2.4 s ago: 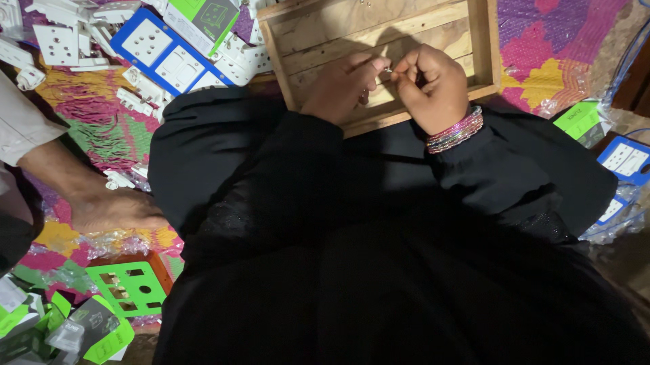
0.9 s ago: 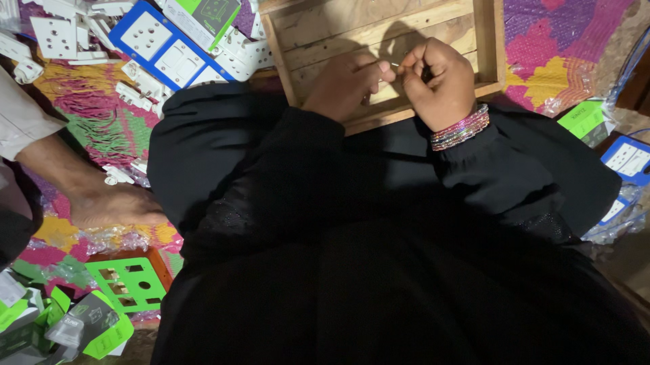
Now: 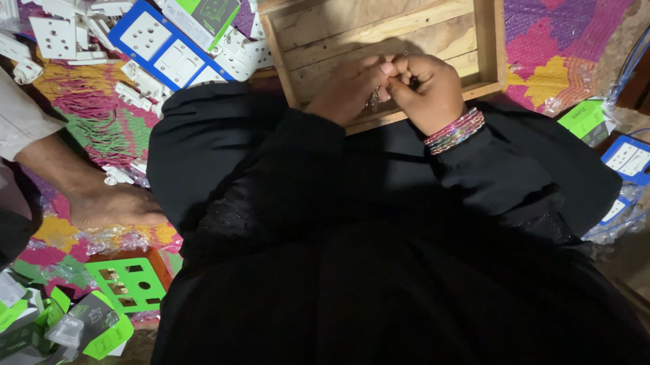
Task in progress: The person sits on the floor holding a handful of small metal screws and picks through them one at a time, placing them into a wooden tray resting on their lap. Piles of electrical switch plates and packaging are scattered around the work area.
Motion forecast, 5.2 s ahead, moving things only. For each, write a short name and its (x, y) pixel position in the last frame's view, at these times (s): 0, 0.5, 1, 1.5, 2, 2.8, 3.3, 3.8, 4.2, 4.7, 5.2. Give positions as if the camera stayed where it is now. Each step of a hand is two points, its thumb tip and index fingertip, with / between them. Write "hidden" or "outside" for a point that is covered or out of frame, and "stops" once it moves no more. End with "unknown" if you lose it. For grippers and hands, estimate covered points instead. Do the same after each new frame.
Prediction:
left hand: (386, 62)/(392, 72) (385, 66)/(380, 76) (384, 67)/(379, 80) (387, 64)/(382, 81) (383, 61)/(385, 78) (385, 65)/(377, 80) (376, 50)/(380, 81) (383, 57)/(383, 89) (387, 62)/(393, 82) (378, 65)/(386, 74) (385, 66)/(383, 76)
right hand: (391, 78)/(389, 76) (396, 73)/(400, 73) (395, 70)/(401, 71) (394, 72)/(401, 72) (408, 66)/(409, 67) (396, 72)/(403, 74) (422, 68)/(416, 61) (386, 75)/(389, 81) (388, 78)/(391, 87) (390, 73)/(393, 72) (391, 74)/(398, 68)

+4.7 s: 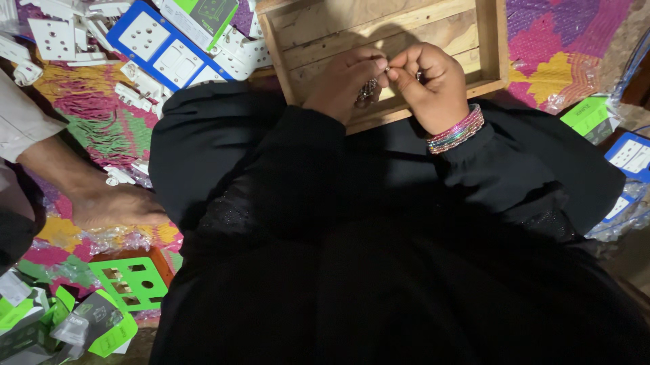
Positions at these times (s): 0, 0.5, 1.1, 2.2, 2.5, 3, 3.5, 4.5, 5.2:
handful of small metal screws: (367, 92) (366, 93) (367, 95) (366, 97) (367, 96) (365, 92) (365, 94) (363, 91) (342, 84)
left hand: (379, 62)/(387, 71) (385, 63)/(384, 73) (386, 63)/(385, 71) (386, 64)/(384, 76) (386, 63)/(384, 77) (381, 55)/(383, 77) (385, 58)/(387, 74) (380, 62)/(376, 76) (357, 60)/(353, 76)
right hand: (391, 70)/(393, 69) (391, 71)/(399, 65) (393, 65)/(401, 65) (396, 67)/(402, 68) (395, 67)/(402, 68) (400, 64)/(407, 66) (406, 62)/(410, 63) (390, 70)/(398, 72) (376, 70)/(383, 66)

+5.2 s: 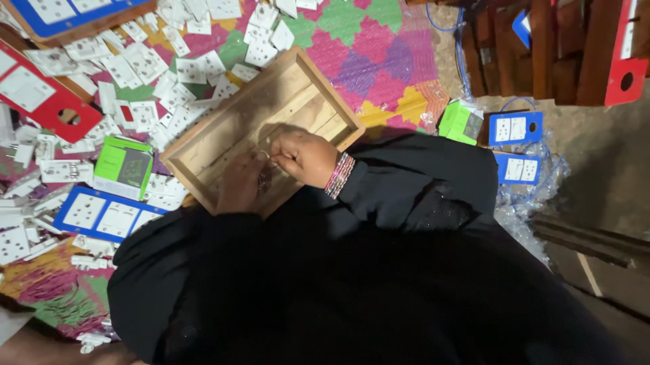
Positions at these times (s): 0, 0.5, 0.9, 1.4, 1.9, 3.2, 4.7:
handful of small metal screws: (262, 178) (266, 178) (264, 178) (265, 178) (268, 177) (289, 179) (281, 180)
left hand: (265, 157)/(269, 168) (266, 157)/(270, 164) (264, 154)/(272, 162) (268, 158)/(272, 162) (269, 149)/(274, 157) (280, 150)/(298, 158) (284, 160)/(286, 161)
right hand: (276, 160)/(280, 155) (277, 160)/(283, 155) (277, 161)/(286, 158) (280, 155)/(287, 152) (306, 137)/(300, 134) (287, 166)/(292, 160) (289, 155)/(292, 152)

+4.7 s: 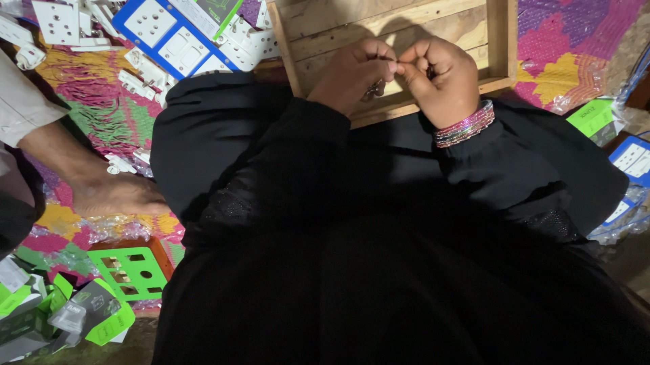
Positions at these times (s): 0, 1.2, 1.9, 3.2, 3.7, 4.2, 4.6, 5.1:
left hand: (391, 67)/(392, 69) (391, 57)/(391, 70) (392, 54)/(388, 75) (392, 57)/(397, 66) (393, 56)/(392, 71) (391, 60)/(394, 62) (387, 50)/(383, 77) (382, 43)/(395, 60)
right hand: (399, 64)/(406, 61) (405, 64)/(410, 66) (408, 64)/(412, 65) (415, 60)/(422, 63) (417, 59)/(422, 62) (412, 62)/(416, 65) (423, 63)/(420, 61) (417, 54)/(417, 58)

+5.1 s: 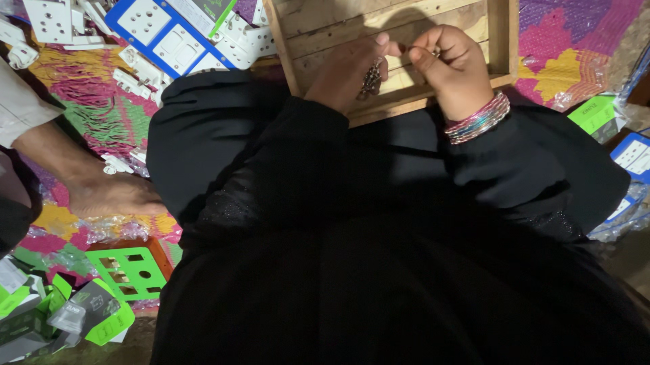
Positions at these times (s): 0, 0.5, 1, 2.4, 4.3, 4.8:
handful of small metal screws: (371, 80) (363, 71) hidden hidden (350, 95) (358, 89)
small bunch of silver screws: (436, 53) hidden hidden (484, 17) hidden hidden
left hand: (381, 37)/(394, 55) (381, 47)/(389, 42) (419, 77)/(416, 80) (414, 63)/(413, 69) (365, 87)/(371, 85) (372, 79)/(376, 78)
right hand: (417, 48)/(417, 53) (440, 33)/(435, 27) outside outside/(497, 2) (503, 35)/(522, 22) (469, 53)/(481, 26)

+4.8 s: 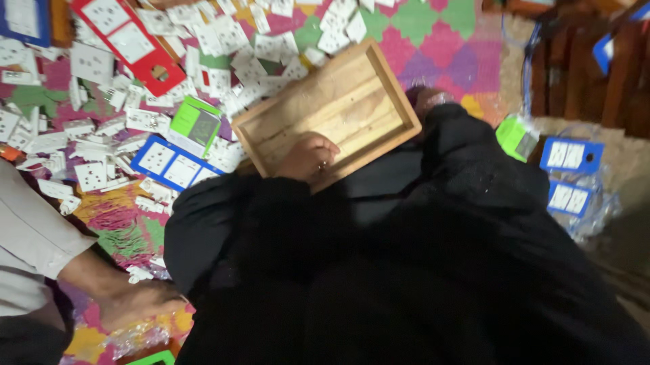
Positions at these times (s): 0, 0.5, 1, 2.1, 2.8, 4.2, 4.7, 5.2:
handful of small metal screws: (323, 166) (323, 167) (322, 167) (328, 145) (331, 144) (329, 151) stops
left hand: (331, 156)/(334, 155) (329, 158)/(333, 156) (330, 159)/(333, 157) (334, 134)/(339, 131) (332, 129)/(337, 130) (332, 134)/(335, 138) stops
right hand: (398, 120)/(401, 100) (455, 93)/(479, 85) (409, 117)/(412, 106) (418, 88)/(433, 91) (346, 131)/(346, 121) (335, 135)/(341, 132) stops

